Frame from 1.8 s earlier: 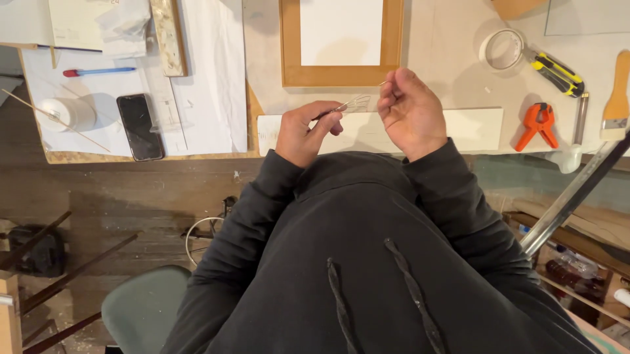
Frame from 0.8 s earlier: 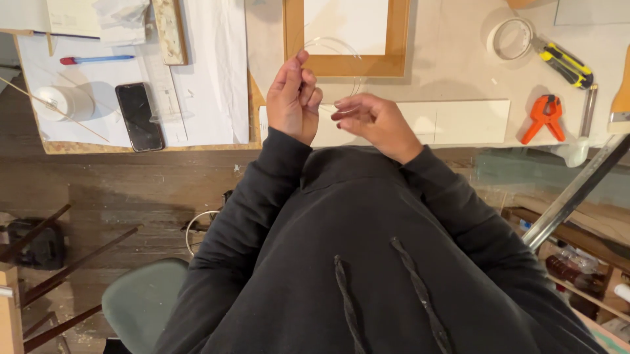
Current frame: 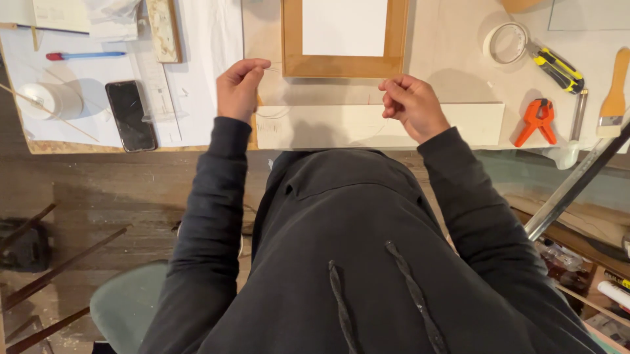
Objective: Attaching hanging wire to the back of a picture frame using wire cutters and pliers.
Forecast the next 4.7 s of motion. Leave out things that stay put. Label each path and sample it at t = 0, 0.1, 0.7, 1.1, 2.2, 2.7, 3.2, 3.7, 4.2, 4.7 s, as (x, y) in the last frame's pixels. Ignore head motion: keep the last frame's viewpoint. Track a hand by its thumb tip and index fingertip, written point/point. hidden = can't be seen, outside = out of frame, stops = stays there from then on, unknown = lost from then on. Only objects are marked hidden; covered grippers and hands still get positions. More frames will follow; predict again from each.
coil of thin metal wire: (274, 98) (277, 96) (287, 80) (291, 77) (276, 72) (275, 63) (297, 44) (303, 15) (340, 17) (357, 45)
small red-handled pliers: hidden hidden hidden hidden hidden hidden outside outside (453, 107) (430, 113)
left hand: (259, 69)/(267, 66) (256, 63)/(261, 64) (270, 54)/(276, 57) (284, 67)/(287, 63) (268, 56)/(268, 63) (266, 53)/(267, 60) (246, 16)/(251, 18) (263, 2)/(268, 9) (355, 43)/(345, 40) (344, 58)/(335, 59)
right hand: (392, 80)/(386, 87) (395, 79)/(388, 86) (376, 77)/(373, 84) (374, 75)/(372, 82) (414, 53)/(409, 60) (418, 56)/(414, 61) outside outside (400, 104)/(383, 112) (424, 131)/(443, 137)

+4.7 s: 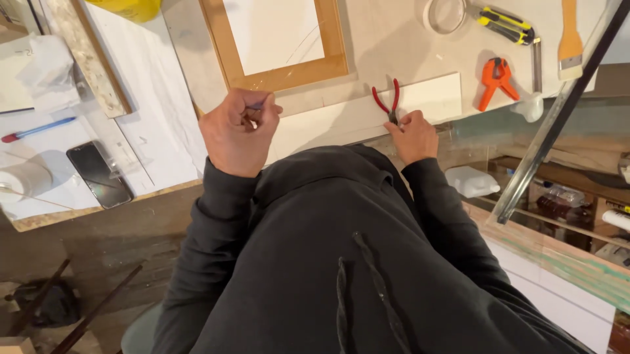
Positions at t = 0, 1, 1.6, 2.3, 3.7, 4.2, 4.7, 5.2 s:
coil of thin metal wire: (281, 84) (301, 83) (261, 78) (261, 75) (264, 77) (268, 76) (267, 79) (264, 80)
small red-handled pliers: (389, 104) (353, 108) (329, 109) (340, 116) (414, 96) (329, 107) (315, 104) (303, 97)
left hand: (272, 98)/(263, 103) (298, 109)/(287, 109) (297, 109)/(289, 106) (290, 103)/(285, 102) (291, 105)/(288, 105) (294, 108)/(288, 103) (296, 108)/(285, 105) (291, 103)/(282, 101)
right hand: (387, 124)/(407, 125) (344, 123)/(333, 133) (324, 118)/(317, 116) (340, 116)/(321, 124) (394, 97)/(393, 95) (324, 113)/(315, 109) (310, 115)/(310, 114) (300, 108)/(301, 104)

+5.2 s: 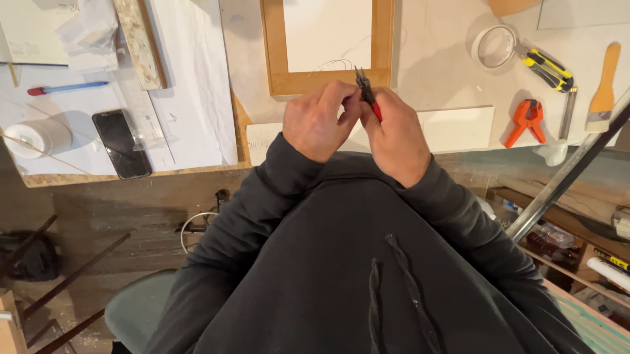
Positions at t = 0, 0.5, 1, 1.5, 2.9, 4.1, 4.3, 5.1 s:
coil of thin metal wire: (335, 70) (320, 66) hidden hidden hidden hidden hidden hidden
small red-handled pliers: (368, 94) (357, 102) (342, 113) (372, 140) (485, 51) (420, 93) (405, 71) (401, 77)
short length of thin wire: hidden hidden hidden hidden hidden (406, 6) (397, 44) (381, 73)
left hand: (354, 99)/(349, 95) (342, 104)/(336, 99) (316, 105)/(310, 102) (334, 127)/(331, 123) outside (373, 47)/(375, 35) (364, 79)/(363, 67) (343, 110)/(345, 109)
right hand: (362, 105)/(364, 101) (355, 115)/(355, 109) (340, 120)/(340, 107) (360, 135)/(358, 134) (463, 50)/(462, 56) (418, 94)/(410, 88) (398, 76)/(394, 60) (385, 88)/(385, 66)

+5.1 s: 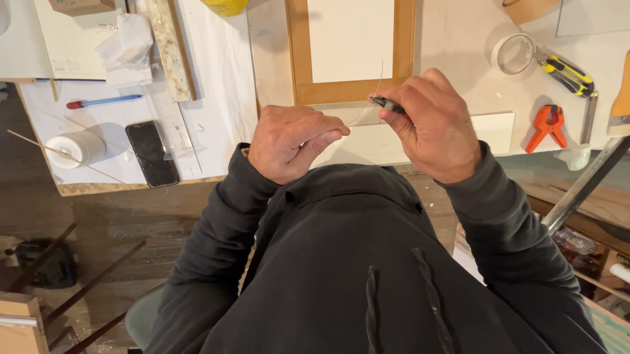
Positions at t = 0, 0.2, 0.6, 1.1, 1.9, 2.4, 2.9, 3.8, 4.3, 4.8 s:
small red-handled pliers: (390, 105) (386, 108) (386, 111) (395, 116) (407, 126) (408, 126) (403, 129) (405, 139) stops
short length of thin wire: (372, 102) (369, 99) (372, 98) (375, 105) (368, 115) (384, 117) (387, 118) (392, 131) (399, 129) (403, 128)
left hand: (339, 134)/(342, 133) (344, 124)/(342, 113) (369, 109)/(372, 85) (370, 120)/(373, 96) (366, 126)/(364, 109) (381, 125)/(377, 115) (383, 123)/(382, 117) (391, 132)/(389, 126) (395, 134)/(393, 127) (408, 134)/(404, 123)
right hand: (376, 114)/(376, 96) (376, 116)/(384, 100) (381, 120)/(397, 112) (386, 127)/(409, 125) (393, 134)/(397, 151) (403, 133)/(403, 158) (390, 139)/(391, 159) (392, 144)/(388, 152) (399, 147)/(386, 162) (400, 137)/(390, 149)

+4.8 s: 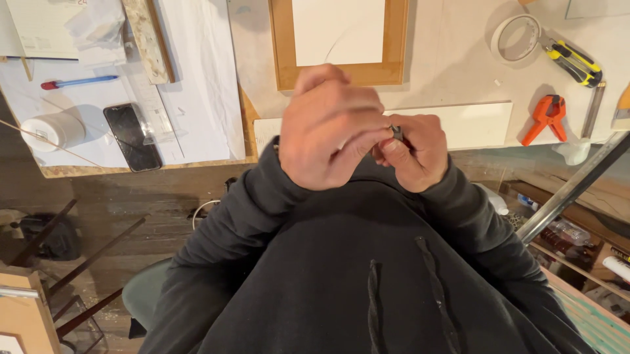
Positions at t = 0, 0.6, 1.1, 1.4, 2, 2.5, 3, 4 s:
small red-handled pliers: (397, 134) (400, 123) (384, 130) (361, 144) (350, 160) (367, 171) (374, 173) (374, 167)
short length of thin wire: (388, 127) (401, 101) (364, 127) (346, 139) (336, 148) (346, 170) (359, 175) (362, 166)
left hand: (391, 134)/(385, 124) (393, 136)/(394, 92) (358, 133)/(355, 130) (330, 150)/(327, 134) (322, 164)/(309, 146) (334, 171)/(334, 164) (342, 189)/(344, 179) (345, 173)/(348, 162)
right hand: (386, 135)/(378, 146) (401, 136)/(382, 169) (371, 143)/(390, 143) (362, 151)/(364, 167) (355, 174)/(347, 191) (356, 177)/(375, 172) (371, 181)/(376, 189) (376, 175)/(380, 188)

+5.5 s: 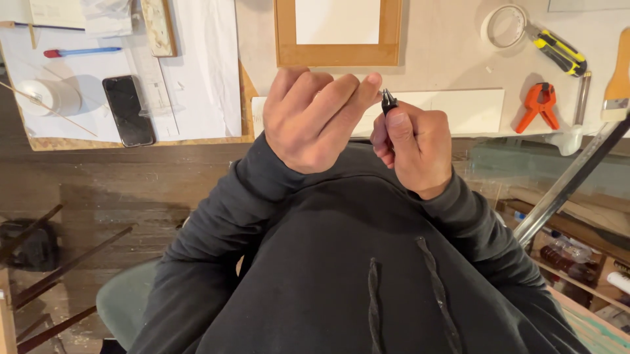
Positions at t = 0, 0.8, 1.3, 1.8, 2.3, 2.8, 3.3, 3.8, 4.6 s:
small red-handled pliers: (389, 103) (380, 104) (385, 101) (372, 107) (377, 104) (381, 100) (383, 95) (389, 86) (546, 64)
short length of thin wire: (382, 91) (369, 94) (376, 88) (363, 98) (368, 93) (375, 86) (377, 80) (375, 71) hidden
left hand: (358, 98)/(371, 69) (352, 117)/(358, 86) (366, 90)/(363, 67) (351, 101)/(356, 108) (347, 104)/(356, 82) (367, 86)/(352, 66) (361, 94)/(365, 64) (364, 73)/(359, 61) (260, 78)/(253, 73)
right hand: (397, 107)/(380, 139) (381, 108)/(377, 138) (395, 105)/(375, 138) (372, 110)/(371, 137) (380, 106)/(371, 135) (385, 103)/(373, 137) (392, 99)/(374, 135) (396, 92)/(377, 127) (601, 56)/(529, 79)

